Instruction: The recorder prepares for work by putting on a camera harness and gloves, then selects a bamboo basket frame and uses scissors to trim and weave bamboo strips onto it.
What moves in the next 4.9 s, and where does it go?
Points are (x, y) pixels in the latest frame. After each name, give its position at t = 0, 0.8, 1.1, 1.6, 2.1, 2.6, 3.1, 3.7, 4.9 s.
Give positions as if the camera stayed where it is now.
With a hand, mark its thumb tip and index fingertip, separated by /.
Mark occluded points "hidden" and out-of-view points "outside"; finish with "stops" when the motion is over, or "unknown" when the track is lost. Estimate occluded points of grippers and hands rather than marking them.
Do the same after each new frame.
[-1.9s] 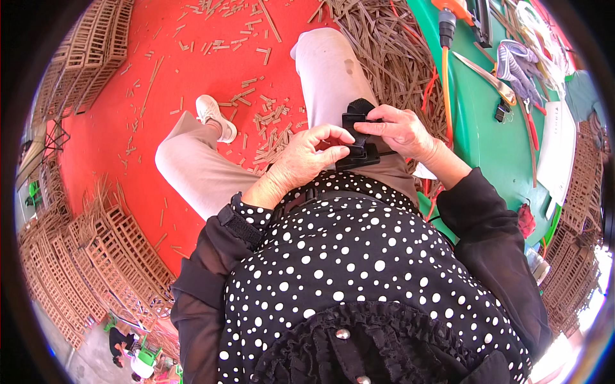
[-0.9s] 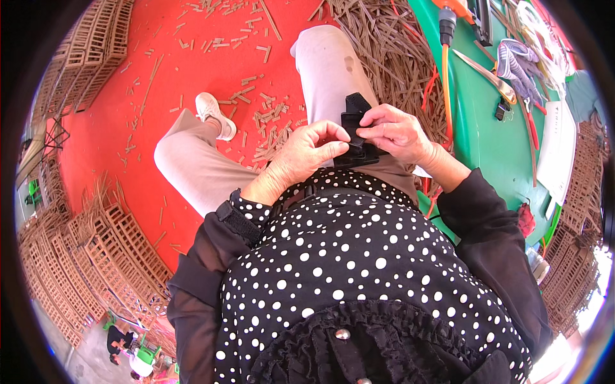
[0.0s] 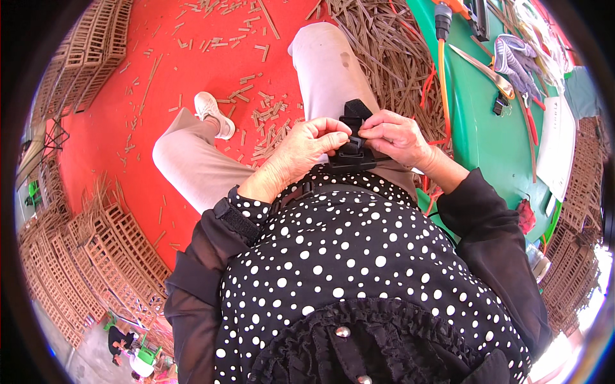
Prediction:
left hand: (344, 137)/(348, 133) (344, 143)/(347, 145) (341, 142)/(341, 141) (342, 150)/(341, 147) (346, 151)/(347, 147) (343, 154)/(344, 148) (348, 153)/(345, 144) (348, 157)/(344, 141) (354, 150)/(348, 144)
right hand: (370, 142)/(363, 134) (362, 149)/(359, 142) (360, 148)/(356, 139) (360, 157)/(357, 150) (361, 157)/(358, 150) (359, 170)/(359, 158) (362, 165)/(362, 153) (364, 168)/(367, 151) (363, 168)/(361, 162)

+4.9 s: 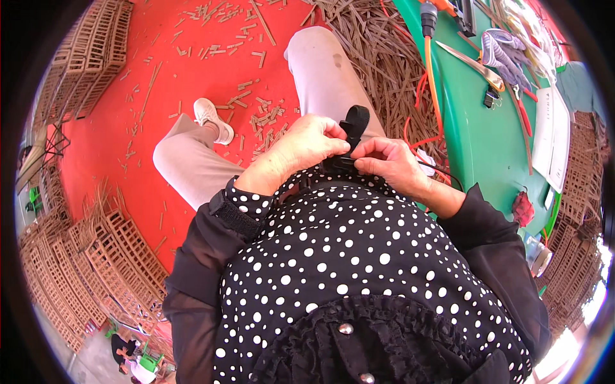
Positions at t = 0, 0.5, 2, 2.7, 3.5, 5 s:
black wrist camera with strap: (349, 146) (355, 145) (343, 145) (344, 142) (343, 151) (343, 114)
left hand: (348, 147)/(342, 142) (350, 153)/(346, 150) (338, 164)/(341, 142) (340, 159)/(343, 142) (339, 152)/(343, 152) (344, 130)/(346, 119)
right hand: (357, 164)/(355, 158) (360, 172)/(358, 168) (353, 156)/(354, 150) (355, 162)/(358, 153) (354, 169)/(354, 164) (333, 113)/(319, 83)

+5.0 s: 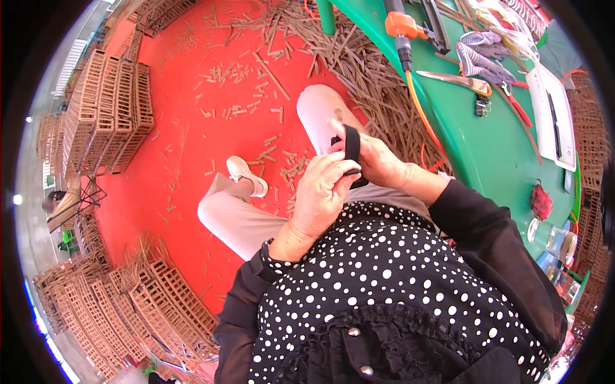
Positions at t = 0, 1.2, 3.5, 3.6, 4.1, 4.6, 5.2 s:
black wrist camera with strap: (351, 161) (284, 76) (316, 7) outside outside (294, 2) (259, 19)
left hand: (353, 174)/(353, 165) (307, 119)/(299, 107) (498, 383)/(498, 373) (466, 299)/(465, 297) (469, 248)/(457, 240) (463, 96)/(459, 104) (363, 148)/(373, 147)
right hand: (344, 161)/(327, 139) (203, 74)/outside outside outside outside outside outside

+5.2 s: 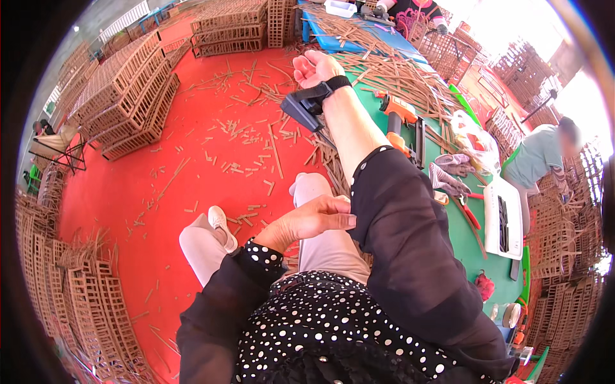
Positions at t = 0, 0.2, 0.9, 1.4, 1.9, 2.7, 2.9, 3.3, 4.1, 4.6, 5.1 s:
black wrist camera with strap: (305, 106) (300, 118) (309, 118) (319, 110) (329, 103) (343, 82) (329, 104) (308, 128) (300, 118) (304, 125) (293, 137)
left hand: (349, 220)/(354, 222) (325, 167)/(325, 169) (376, 178)/(371, 168) (358, 120)/(351, 126) (448, 245)/(441, 227) (386, 292)/(396, 289) (324, 134)/(306, 105) (315, 132)/(295, 113) (350, 195)/(335, 161) (336, 191)/(330, 182) (324, 132)/(315, 127)
right hand: (309, 52)/(309, 53) (293, 56)/(291, 58) (269, 107)/(268, 100) (265, 120)/(265, 110) (294, 85)/(303, 71) (352, 14)/(348, 18) (326, 23)/(323, 24) (310, 43)/(306, 48) (325, 48)/(323, 52) (262, 92)/(271, 78) (247, 127)/(247, 113)

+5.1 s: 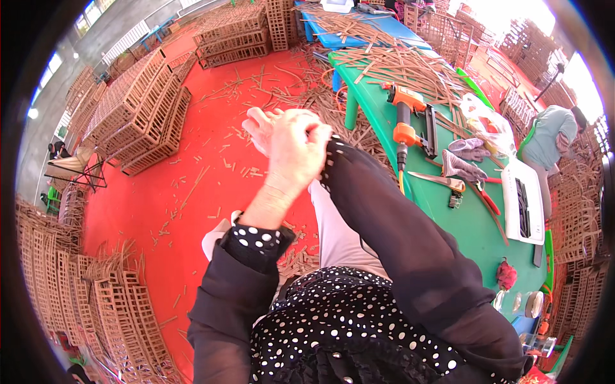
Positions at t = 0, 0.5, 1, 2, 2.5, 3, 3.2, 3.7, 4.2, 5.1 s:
black wrist camera with strap: (301, 138) (289, 154) (288, 157) (290, 205) (287, 236) (293, 225) (293, 223) (293, 216) (319, 243) (325, 255)
left hand: (327, 130)/(318, 126) (286, 163)/(257, 140) (301, 165)/(284, 144) (307, 219)/(300, 194) (303, 248)/(297, 231) (288, 192)/(294, 203) (325, 222)/(324, 225) (313, 260)/(313, 247) (302, 286)/(300, 283) (305, 297)/(313, 279)
right hand: (257, 132)/(255, 119) (272, 82)/(272, 86) (275, 78)/(273, 80) (268, 77)/(259, 82) (218, 149)/(219, 146) (280, 225)/(281, 218) (270, 214)/(273, 207) (252, 64)/(244, 67) outside outside

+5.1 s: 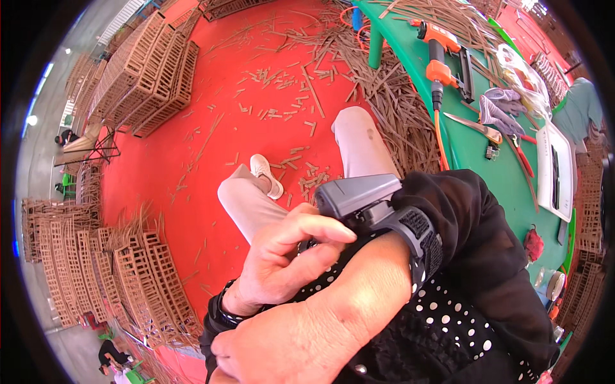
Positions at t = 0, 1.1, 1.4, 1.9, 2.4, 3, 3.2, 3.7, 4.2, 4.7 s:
black wrist camera with strap: (359, 202) hidden hidden (394, 201) (412, 214) (422, 198) (381, 132) (366, 142) (355, 150) (376, 156)
left hand: (333, 255)/(344, 233) (402, 215)/(412, 214) (412, 187)/(449, 148) (352, 239)/(355, 235) (375, 236)/(388, 224) (353, 171)/(347, 163) (299, 127)/(294, 121) (377, 154)/(370, 144) (323, 124)/(319, 121) (362, 143)/(356, 130)
right hand: outside (285, 328)/(279, 313) (288, 307)/(281, 294) (291, 302)/(289, 288) (295, 294)/(293, 279) (281, 272)/(284, 265) (229, 162)/(232, 154) (314, 18)/(309, 25) (314, 19)/(310, 24) (348, 11)/(347, 9)

